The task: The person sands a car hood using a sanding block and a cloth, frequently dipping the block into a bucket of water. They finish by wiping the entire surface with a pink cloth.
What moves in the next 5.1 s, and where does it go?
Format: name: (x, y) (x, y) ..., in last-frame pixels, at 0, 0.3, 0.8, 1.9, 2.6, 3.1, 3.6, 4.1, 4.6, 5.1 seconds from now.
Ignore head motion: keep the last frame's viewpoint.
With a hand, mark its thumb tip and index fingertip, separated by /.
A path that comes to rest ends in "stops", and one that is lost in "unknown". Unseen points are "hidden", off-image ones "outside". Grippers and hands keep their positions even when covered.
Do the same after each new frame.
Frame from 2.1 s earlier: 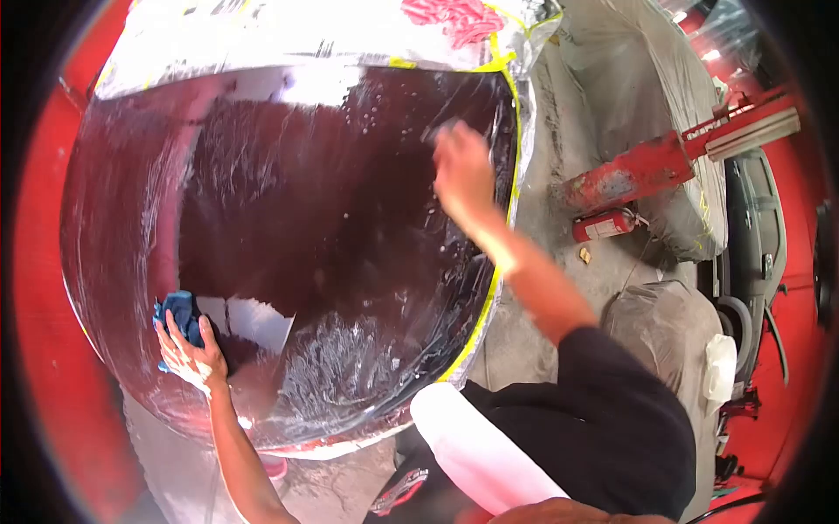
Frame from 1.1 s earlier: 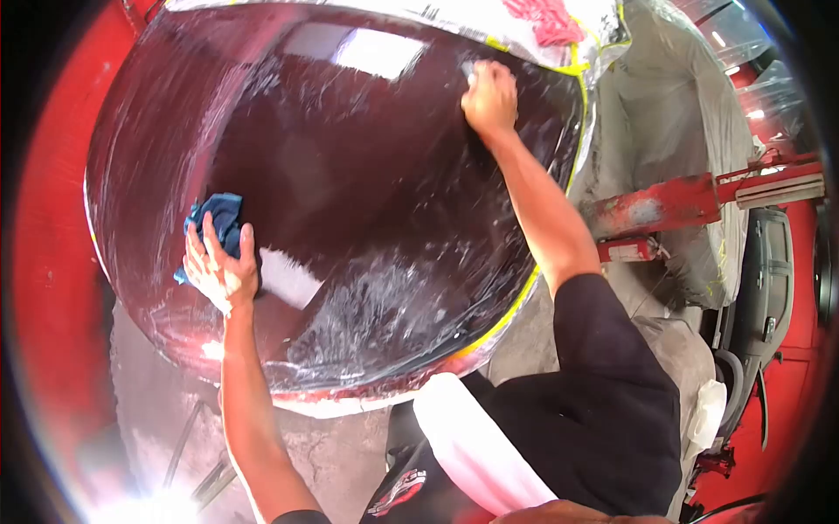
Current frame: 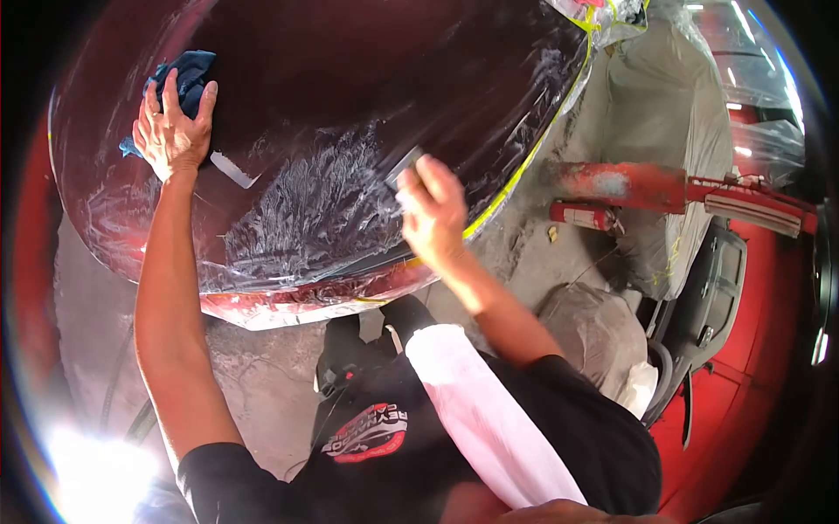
gray sanding block: (404, 166) (445, 128) (439, 165) (451, 201) (426, 106) (369, 156) (525, 37) (514, 35) (506, 44) (506, 73)
blue cloth: (181, 84) (178, 87) (180, 85) (169, 99) stops
left hand: (210, 81)/(172, 63) (211, 82)/(171, 64) (210, 82)/(173, 64) (402, 226)/(385, 174) (439, 123)/(426, 67) (368, 179)/(383, 155) (508, 50)/(518, 43) (493, 47)/(507, 40) (488, 60)/(495, 53) (482, 94)/(501, 83)
right hand: (438, 154)/(440, 150) (445, 140)/(450, 126) (469, 155)/(469, 139) (477, 166)/(440, 163) (538, 106)/(564, 104) (536, 97)/(560, 95) unknown

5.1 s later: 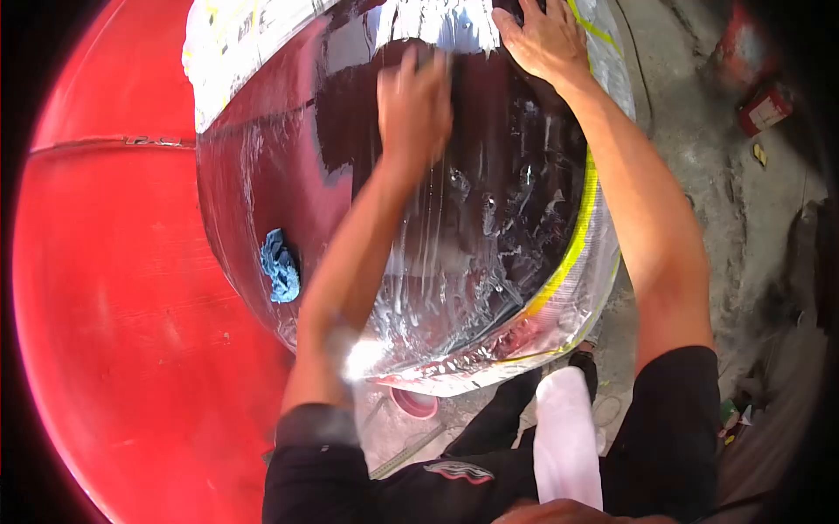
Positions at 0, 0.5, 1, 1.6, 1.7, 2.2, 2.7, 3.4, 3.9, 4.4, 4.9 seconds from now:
gray sanding block: (427, 59) (430, 74) (476, 181) (475, 288) (497, 111) (447, 155) (381, 139) (465, 246) (494, 132) (496, 123) (485, 80)
left hand: (436, 98)/(438, 71) (438, 123)/(447, 103) (470, 214)/(474, 185) (479, 277)/(485, 257) (500, 201)/(514, 167) (455, 190)/(452, 166) (393, 171)/(390, 149) (471, 261)/(474, 244) (505, 158)/(515, 133) (509, 155)/(518, 132) (499, 107)/(504, 83)
right hand: (504, 14)/outside (507, 9)/outside (523, 7)/outside (522, 4)/outside (523, 5)/outside (529, 3)/outside (491, 47)/(515, 6) (517, 31)/(528, 7) (568, 50)/(565, 30) stops

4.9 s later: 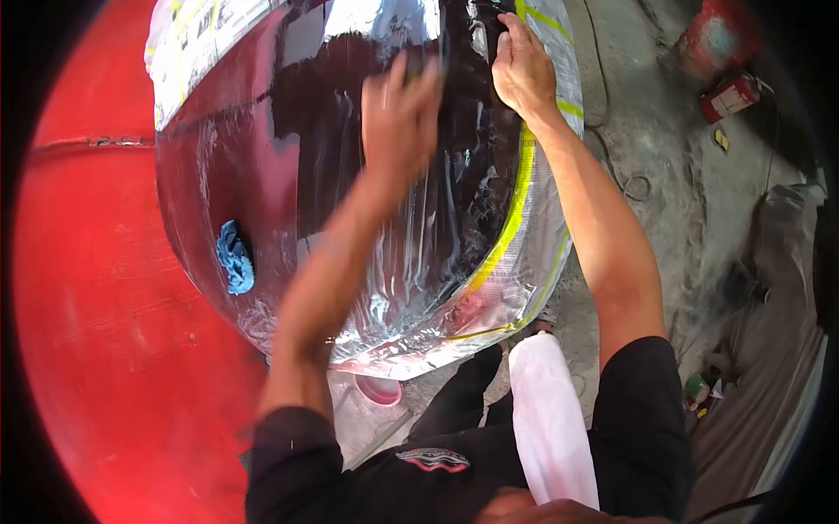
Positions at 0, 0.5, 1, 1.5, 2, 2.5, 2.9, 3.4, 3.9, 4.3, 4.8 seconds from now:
gray sanding block: (422, 65) (442, 235) (421, 96) (354, 175) (323, 153) (328, 120) (333, 327) (325, 344) (378, 433) (399, 444) (359, 417)
blue cloth: (235, 258) (235, 258) (235, 258) (235, 258) (235, 258) (235, 258) (235, 258) (235, 258) (235, 258) (238, 251) (307, 345)
left hand: (435, 91)/(440, 68) (437, 250)/(450, 235) (427, 124)/(430, 92) (363, 197)/(362, 170) (333, 179)/(326, 148) (338, 136)/(337, 114) (347, 332)/(329, 329) (337, 342)/(321, 336) (375, 434)/(378, 432) (378, 432)/(384, 431) (347, 408)/(353, 409)
right hand: (506, 31)/(504, 13) (504, 36)/(503, 19) (504, 36)/(506, 20) (459, 43)/(478, 10) (426, 75)/(474, 18) (435, 66)/(479, 17) (435, 68)/(479, 19) (430, 63)/(476, 17) (431, 58)/(453, 15) (233, 296)/(211, 255) (287, 392)/(279, 386)

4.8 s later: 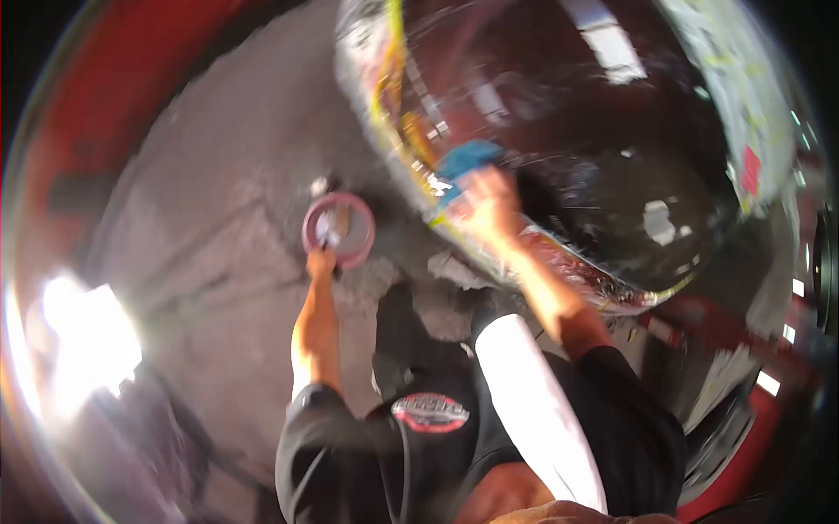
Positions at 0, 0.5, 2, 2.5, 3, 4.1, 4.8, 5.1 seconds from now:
blue cloth: (467, 168) (350, 238) hidden hidden hidden hidden hidden hidden
pink cloth: (750, 170) (750, 170) (750, 167) (753, 181) (726, 210) (664, 243) (551, 261) (624, 243)
left hand: (330, 242)/(323, 246) (348, 265)/(343, 267) (656, 239)/(654, 223) (607, 236)/(594, 225) (633, 241)/(616, 235) (689, 261)/(690, 250) (564, 260)/(574, 242) (642, 244)/(636, 220)
right hand: (461, 198)/(467, 183) (443, 305)/(438, 279) (758, 178)/(767, 171) (770, 187)/(766, 180) (734, 230)/(743, 211) (726, 234)/(737, 226) (731, 219)/(739, 211) (736, 224)/(743, 216)

